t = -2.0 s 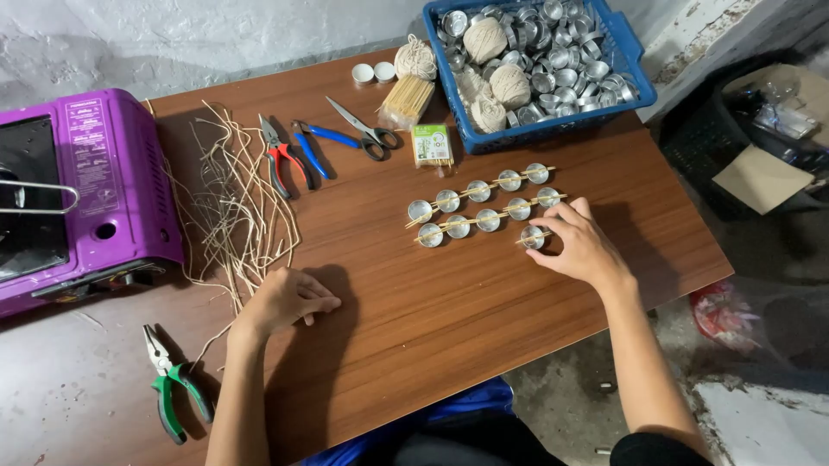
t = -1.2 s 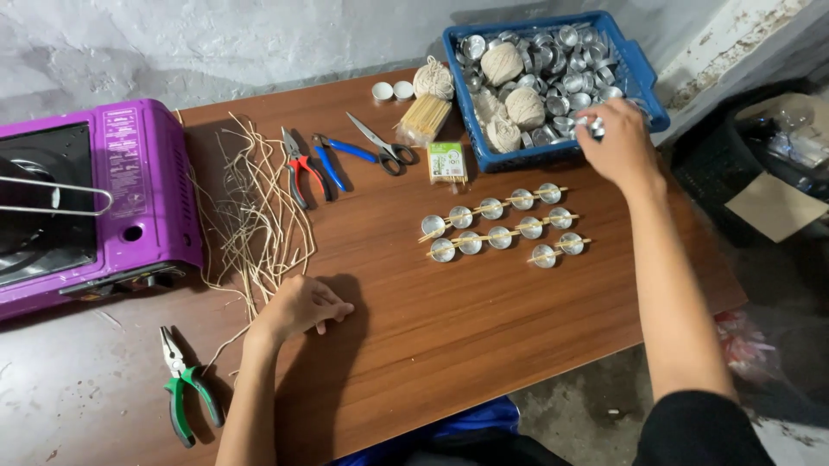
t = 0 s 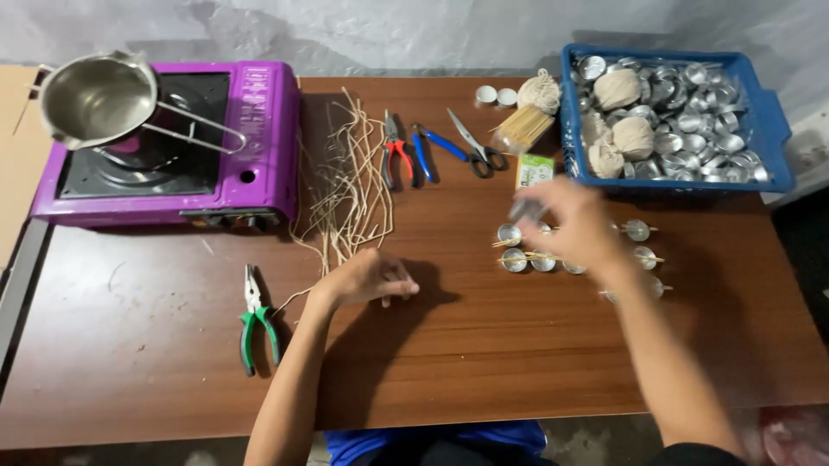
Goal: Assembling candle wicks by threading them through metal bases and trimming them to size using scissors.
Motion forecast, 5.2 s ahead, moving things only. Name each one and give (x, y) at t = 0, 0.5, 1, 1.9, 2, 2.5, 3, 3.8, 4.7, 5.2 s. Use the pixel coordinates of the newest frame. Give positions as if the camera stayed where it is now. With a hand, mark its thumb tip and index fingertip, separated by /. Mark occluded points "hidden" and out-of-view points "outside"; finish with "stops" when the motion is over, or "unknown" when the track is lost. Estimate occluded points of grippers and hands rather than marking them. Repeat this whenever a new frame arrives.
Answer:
aluminium tealight cup: (526, 211) (433, 284) stops
left hand: (412, 295)/(411, 291) (358, 234)/(351, 224) (373, 235)/(363, 233) (371, 230)/(359, 232) (370, 231)/(358, 232) (397, 252)/(392, 242) stops
right hand: (521, 224)/(519, 198) (433, 304)/(434, 260) (437, 296)/(436, 265) (436, 297)/(435, 265) (436, 297)/(436, 265) (443, 294)/(442, 264) (541, 210)/(559, 209) (552, 203)/(561, 208) (553, 201)/(556, 205) (548, 200)/(553, 203)

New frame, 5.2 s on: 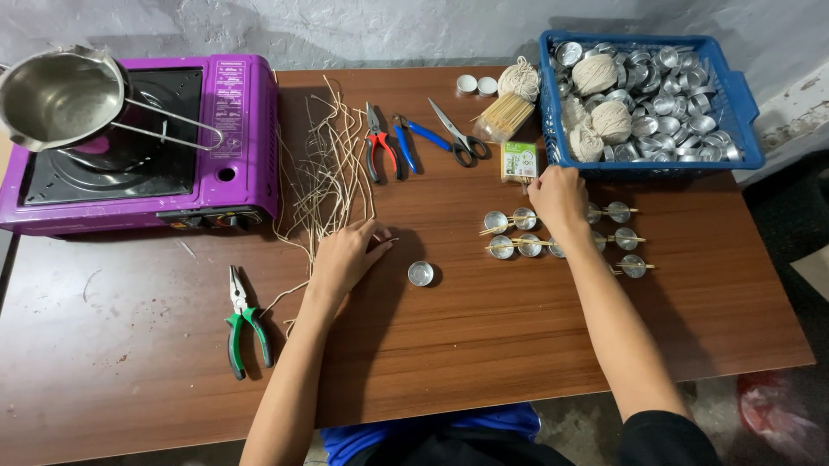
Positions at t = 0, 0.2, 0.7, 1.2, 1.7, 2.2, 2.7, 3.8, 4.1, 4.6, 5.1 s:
pair of wooden toothpicks: hidden hidden (536, 182) (538, 182) (548, 189) (455, 256) (448, 257) (443, 256) (444, 256) (444, 264) (444, 264)
short wick offcut: (392, 239) (392, 239) (391, 239) (391, 239) (392, 239) (447, 255) (442, 248) (389, 241) stops
long waxed wick string: hidden hidden hidden hidden hidden hidden hidden (325, 252) (324, 252) (317, 255) (315, 269)
left hand: (387, 249)/(383, 236) (386, 250)/(384, 236) (385, 250)/(382, 236) (386, 250)/(383, 238) (388, 250)/(382, 238) (445, 255)/(439, 245) (445, 250)/(438, 242) (355, 211)/(345, 209) (346, 220)/(338, 218) (374, 223)/(369, 221) (398, 233)/(391, 223)
right hand: (534, 188)/(539, 191) (538, 191)/(542, 193) (547, 191)/(541, 198) (553, 192)/(547, 202) (564, 205)/(572, 209) (453, 261)/(452, 253) (447, 269)/(447, 247) (448, 260)/(446, 257) (448, 262)/(447, 257) (425, 245)/(426, 224) (415, 225)/(415, 204)

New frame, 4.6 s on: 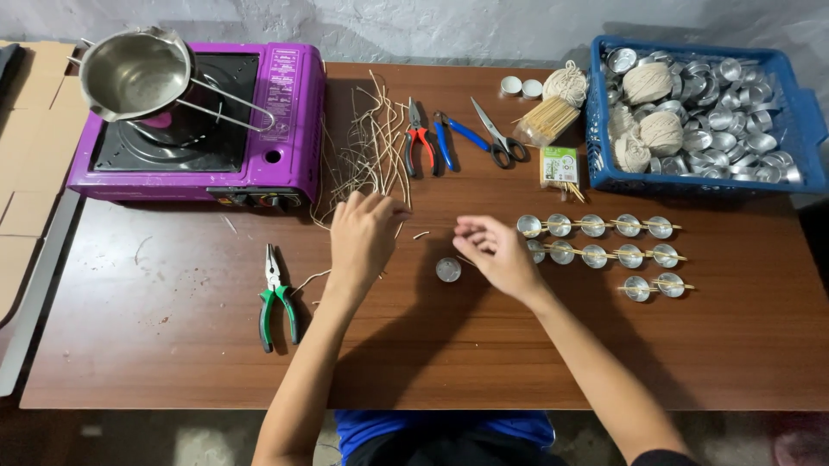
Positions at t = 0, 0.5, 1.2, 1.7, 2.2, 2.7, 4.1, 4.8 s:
blue-handled cutters: (451, 132) (451, 132) (451, 132) (449, 135) (471, 162) (462, 253) (444, 264) (447, 261)
long waxed wick string: (350, 242) (345, 256) stops
left hand: (407, 216)/(402, 214) (430, 228)/(423, 217) (411, 218)/(412, 217) (407, 217)/(408, 212) (411, 218)/(398, 221) (422, 223)/(412, 227) (417, 223)/(409, 226) (421, 219)/(426, 217)
right hand: (455, 242)/(458, 222) (447, 221)/(449, 200) (443, 167)/(464, 133) (435, 161)/(468, 120) (460, 162)/(464, 167) (460, 259)/(443, 258) (439, 274)/(429, 263) (440, 272)/(431, 250)

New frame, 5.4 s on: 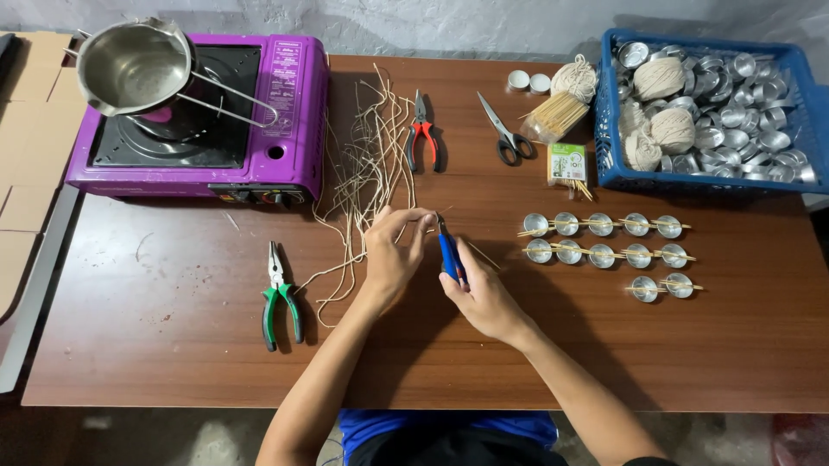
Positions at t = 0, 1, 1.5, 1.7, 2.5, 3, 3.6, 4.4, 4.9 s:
blue-handled cutters: (449, 254) (464, 251) (475, 250) (481, 250) (476, 260) (482, 155) (456, 125) (462, 130) (462, 130)
long waxed wick string: (351, 255) (338, 240) stops
short waxed wick piece: (444, 211) (448, 209) (457, 214) (460, 214) (443, 229) (419, 216) (411, 212) (423, 216) (446, 233)
left hand: (428, 216)/(433, 218) (411, 211)/(415, 207) (400, 220)/(395, 213) (403, 222)/(398, 213) (442, 235)/(441, 231) (421, 221)/(417, 213) (410, 217)/(409, 210) (421, 220)/(421, 214) (447, 240)/(446, 231)
right hand: (441, 273)/(451, 230) (461, 266)/(451, 239) (475, 249)/(463, 250) (480, 248)/(471, 250) (484, 262)/(466, 263) (495, 173)/(490, 154) (475, 127)/(479, 118) (481, 266)/(484, 266) (475, 276)/(487, 269)

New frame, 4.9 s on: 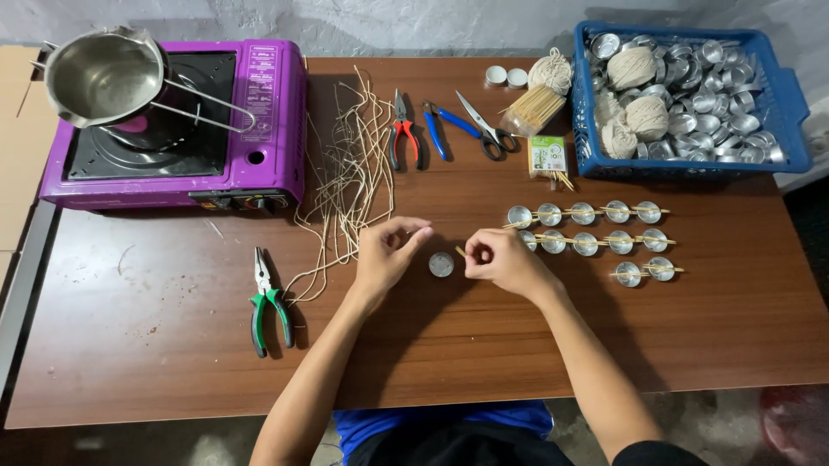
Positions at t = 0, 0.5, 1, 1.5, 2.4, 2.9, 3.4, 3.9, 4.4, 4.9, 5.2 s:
pair of wooden toothpicks: (465, 254) (464, 248) (462, 242) (460, 240) (457, 244) (456, 242) (454, 242) stops
short waxed wick piece: (431, 227) (456, 245) (451, 239) stops
left hand: (433, 233)/(431, 225) (458, 250)/(457, 241) (448, 243)/(449, 236) (449, 245)/(452, 232) (445, 245)/(447, 236) (449, 249)/(452, 240) (453, 243)/(457, 240) (453, 244)/(453, 242) stops
right hand: (463, 268)/(474, 261) (458, 256)/(459, 254) (459, 246)/(457, 240) (461, 242)/(457, 232) (456, 246)/(454, 235) (455, 246)/(453, 236) (459, 241)/(451, 247) (458, 245)/(451, 249) (454, 245)/(449, 241) (453, 244)/(449, 237) (453, 243)/(448, 232)

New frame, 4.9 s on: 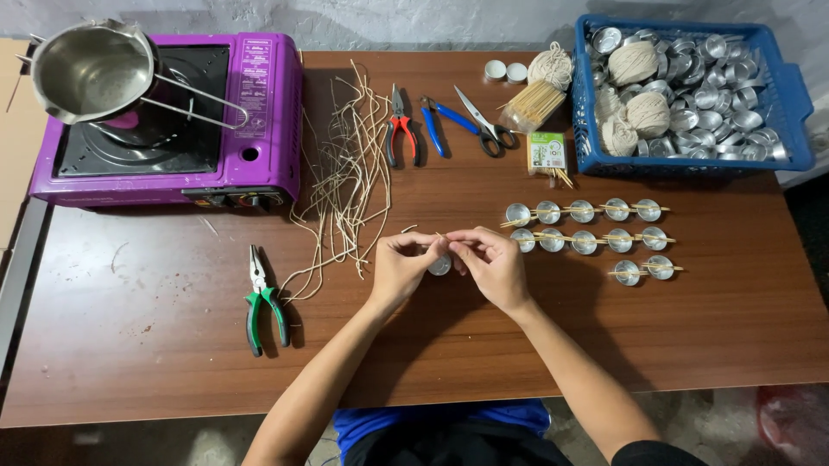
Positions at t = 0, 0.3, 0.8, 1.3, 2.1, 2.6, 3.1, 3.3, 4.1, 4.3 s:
pair of wooden toothpicks: (448, 239) (448, 238) (445, 235) (451, 239) (450, 236) (448, 245) (442, 270) (442, 262) (453, 243) (453, 243)
short waxed wick piece: (443, 238) (444, 238) (442, 236) (448, 239) (446, 240) (445, 247) (439, 268) (440, 261) (453, 251) (451, 250)
left hand: (452, 241)/(449, 236) (449, 243)/(447, 236) (450, 236)/(447, 234) (448, 245)/(445, 237) (446, 246)/(444, 240) (442, 244)/(423, 255) (438, 266)/(436, 267) (442, 257)/(441, 258) (455, 263)/(459, 255) (450, 259)/(452, 250)
right hand: (451, 242)/(446, 236) (450, 241)/(446, 230) (455, 237)/(445, 231) (456, 243)/(450, 235) (460, 235)/(452, 231) (457, 241)/(450, 240) (444, 265)/(442, 269) (445, 258)/(443, 264) (460, 243)/(453, 242) (460, 245)/(453, 242)

